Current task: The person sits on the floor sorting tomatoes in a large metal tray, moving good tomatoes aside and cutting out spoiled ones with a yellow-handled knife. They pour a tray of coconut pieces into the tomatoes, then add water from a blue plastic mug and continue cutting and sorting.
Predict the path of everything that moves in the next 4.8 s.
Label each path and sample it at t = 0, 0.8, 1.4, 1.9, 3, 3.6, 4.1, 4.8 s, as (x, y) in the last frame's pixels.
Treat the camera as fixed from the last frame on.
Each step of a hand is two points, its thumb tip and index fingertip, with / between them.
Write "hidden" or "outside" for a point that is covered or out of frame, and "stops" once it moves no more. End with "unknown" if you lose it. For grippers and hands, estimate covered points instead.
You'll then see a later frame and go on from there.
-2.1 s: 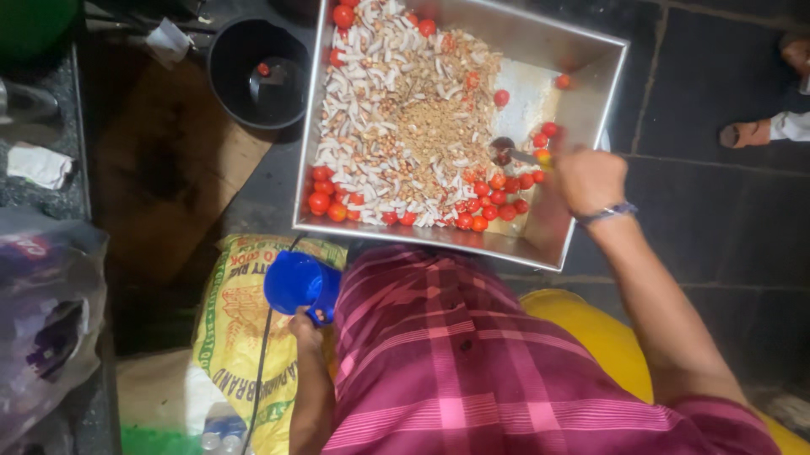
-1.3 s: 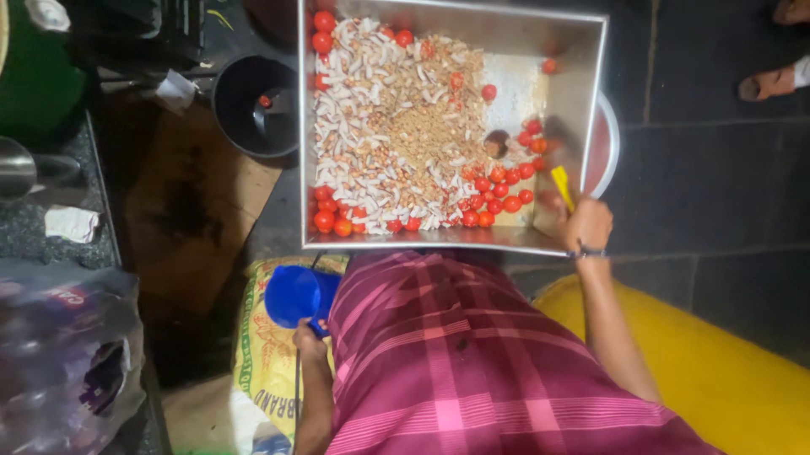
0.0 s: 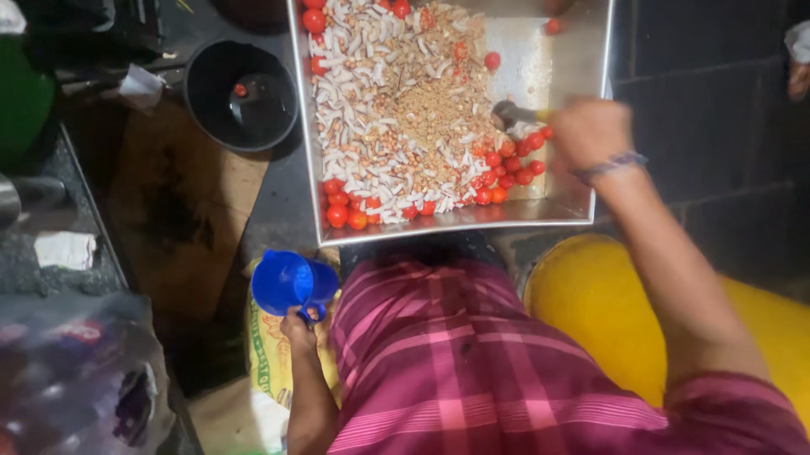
yellow-handled knife: (538, 115) (559, 128) (547, 105) (538, 88) (583, 108) (557, 142) (561, 163) (551, 133)
blue plastic mug: (292, 284) (338, 296) (345, 315) (319, 307) (346, 300) (345, 310) (308, 300) (304, 278)
left hand: (296, 294)/(301, 295) (339, 304)/(344, 303) (350, 322)/(358, 321) (322, 311)/(326, 310) (346, 308)/(347, 306) (352, 316)/(357, 318) (317, 306)/(321, 307) (310, 286)/(313, 287)
right hand: (559, 121)/(552, 122) (601, 145)/(578, 127) (473, 131)/(476, 134) (551, 127)/(552, 102) (623, 126)/(599, 116) (596, 165)/(587, 140) (583, 180)/(592, 159) (512, 114)/(524, 114)

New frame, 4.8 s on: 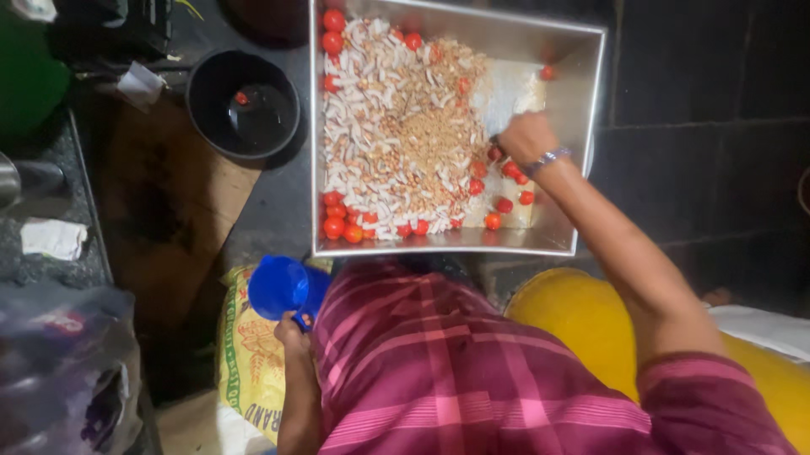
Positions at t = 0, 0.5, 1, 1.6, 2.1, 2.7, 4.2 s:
yellow-handled knife: (540, 169) (535, 148) (455, 193) (489, 194) (450, 171) (520, 146) hidden
blue plastic mug: (286, 289) (279, 301) (291, 330) (374, 265) (357, 238) (356, 271) (351, 303)
left hand: (292, 298)/(294, 300) (281, 312)/(284, 314) (281, 370)/(260, 364) (387, 280)/(320, 261) (389, 220)/(319, 207) (378, 326)/(296, 301) (354, 310)/(335, 315)
right hand: (505, 148)/(516, 149) (556, 163)/(559, 154) (477, 220)/(475, 190) (520, 220)/(511, 193) (471, 194)/(466, 166) (535, 177)/(541, 153) (498, 132)/(504, 133)

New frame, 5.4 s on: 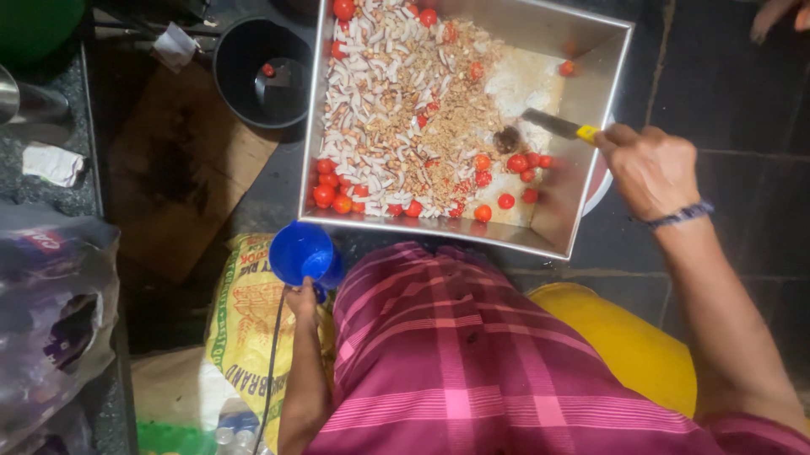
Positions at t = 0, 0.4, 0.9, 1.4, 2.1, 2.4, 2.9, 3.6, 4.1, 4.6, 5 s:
yellow-handled knife: (573, 130) (552, 132) (530, 135) (525, 83) (543, 126) (551, 144) (563, 172) (545, 210) (532, 238) (587, 188) (522, 144)
blue plastic mug: (305, 257) (318, 276) (339, 303) (359, 300) (359, 291) (343, 285) (302, 265) (304, 261) (302, 284) (301, 270) (302, 264)
left hand: (309, 262)/(288, 261) (321, 279)/(305, 284) (341, 306)/(339, 314) (360, 303)/(358, 307) (361, 293)/(353, 302) (347, 290)/(336, 292) (305, 268)/(288, 272) (308, 268)/(299, 271) (313, 291)/(307, 298) (306, 278)/(301, 281) (308, 274)/(296, 276)
right hand: (613, 157)/(599, 147) (493, 140)/(500, 145) (557, 125)/(558, 126) (559, 101)/(550, 92) (522, 151)/(527, 153) (516, 142)/(523, 147) (592, 180)/(588, 181) (497, 145)/(502, 149) (558, 251)/(563, 229) (599, 205)/(612, 193) (532, 163)/(534, 167)

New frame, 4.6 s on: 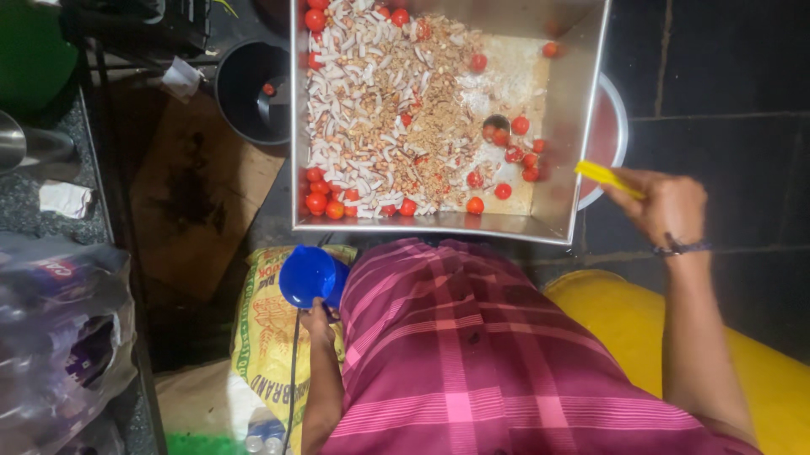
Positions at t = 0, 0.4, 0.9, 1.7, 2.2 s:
yellow-handled knife: (586, 169) (516, 131) (546, 51) (563, 157) (546, 209)
right hand: (600, 186)/(613, 171) (528, 149)/(530, 153) (575, 74)/(581, 79) (570, 175)/(584, 158) (551, 232)/(559, 221)

